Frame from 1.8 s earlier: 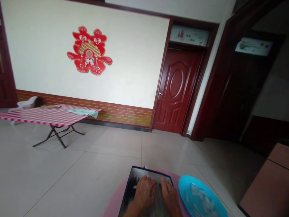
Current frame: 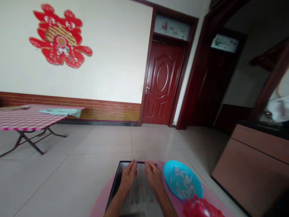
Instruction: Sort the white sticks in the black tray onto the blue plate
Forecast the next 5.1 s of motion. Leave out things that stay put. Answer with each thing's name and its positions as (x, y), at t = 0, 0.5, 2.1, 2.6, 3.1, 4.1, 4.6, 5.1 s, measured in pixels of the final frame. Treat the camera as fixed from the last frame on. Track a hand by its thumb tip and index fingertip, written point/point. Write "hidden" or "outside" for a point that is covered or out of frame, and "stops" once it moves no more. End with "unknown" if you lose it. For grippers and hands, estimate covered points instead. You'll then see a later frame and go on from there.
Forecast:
translucent white pen barrel: (135, 162) (142, 170) (144, 168) (145, 170) (143, 172) (141, 172) hidden hidden
left hand: (138, 163)/(140, 164) (143, 172)/(146, 168) (140, 173)/(145, 168) (141, 175)/(146, 172) (145, 172)/(147, 179) (139, 175)/(143, 178) (133, 214)/outside (127, 171)/(131, 171)
right hand: (147, 163)/(144, 167) (197, 194)/(192, 195) (151, 166)/(152, 166) (148, 167)/(148, 165) (147, 164)/(144, 163) (154, 161)/(150, 161) (143, 170)/(143, 168) (133, 189)/(127, 187)

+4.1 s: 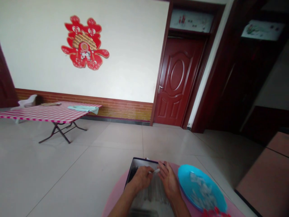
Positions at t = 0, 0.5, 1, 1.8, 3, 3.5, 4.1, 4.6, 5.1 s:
translucent white pen barrel: hidden hidden hidden (140, 169) (142, 167) (139, 160) (139, 158) (147, 168) (148, 171)
thin black pen refill: hidden hidden hidden hidden hidden hidden (141, 187) (159, 165) (158, 167)
left hand: (152, 175)/(155, 178) (146, 211)/outside (140, 168)/(143, 169) (139, 168)/(143, 165) (146, 167)/(145, 168) (142, 157)/(142, 157) (141, 158)/(141, 155) (147, 170)/(151, 166) (148, 172)/(154, 168)
right hand: (167, 162)/(163, 162) (156, 170)/(155, 168) (145, 187)/(139, 184) (145, 197)/(137, 193) (150, 174)/(144, 170) unknown

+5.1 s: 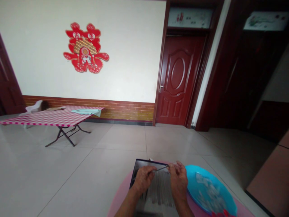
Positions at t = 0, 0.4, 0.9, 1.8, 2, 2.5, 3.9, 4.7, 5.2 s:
left hand: (152, 173)/(158, 169) (154, 174)/(160, 169) (154, 170)/(157, 167) (156, 173)/(159, 174) (156, 173)/(159, 172) (156, 173)/(160, 173) (156, 177)/(160, 176) stops
right hand: (172, 163)/(175, 161) (164, 165)/(165, 164) (171, 163)/(167, 160) unknown

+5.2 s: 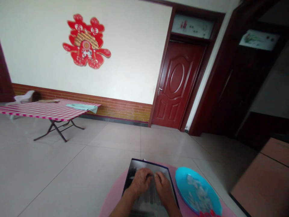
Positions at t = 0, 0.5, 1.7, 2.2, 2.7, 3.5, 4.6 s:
translucent white pen barrel: (149, 176) (150, 176) (145, 164) (147, 167) (148, 171) (154, 167) (155, 171)
left hand: (150, 178)/(153, 176) (150, 178)/(154, 178) (148, 166)/(147, 166) unknown
right hand: (156, 174)/(154, 179) (156, 173)/(154, 181) (147, 177)/(146, 185) (168, 176)/(163, 175) (193, 194)/(193, 198) (163, 167)/(162, 165) (161, 166)/(162, 165)

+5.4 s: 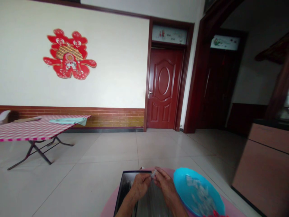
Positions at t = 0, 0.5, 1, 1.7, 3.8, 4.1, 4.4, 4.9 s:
left hand: (151, 177)/(155, 184) (148, 177)/(152, 177) (148, 177)/(153, 178) (146, 177)/(150, 177) unknown
right hand: (156, 171)/(155, 167) (155, 171)/(154, 173) (155, 172)/(152, 170) (153, 172)/(151, 178) (153, 178)/(149, 175) (154, 178)/(150, 174) (152, 175)/(149, 173) (143, 193)/(138, 194)

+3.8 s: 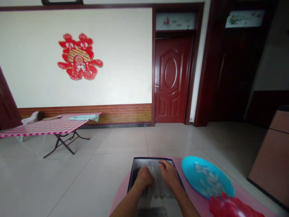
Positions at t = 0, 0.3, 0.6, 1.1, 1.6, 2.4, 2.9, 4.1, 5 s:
translucent white pen barrel: hidden hidden hidden (143, 158) (139, 156) (140, 155) (147, 157) (153, 160) (150, 160)
thin black pen refill: hidden hidden hidden (147, 186) (147, 186) (148, 192) (158, 160) (156, 159) hidden
right hand: (162, 164)/(158, 162) (163, 164)/(159, 161) (160, 161)/(157, 160) (153, 176)/(148, 177) (152, 190)/(145, 193) (150, 189)/(146, 192) (162, 156)/(163, 154) (160, 161)/(157, 158) (176, 160)/(171, 160)

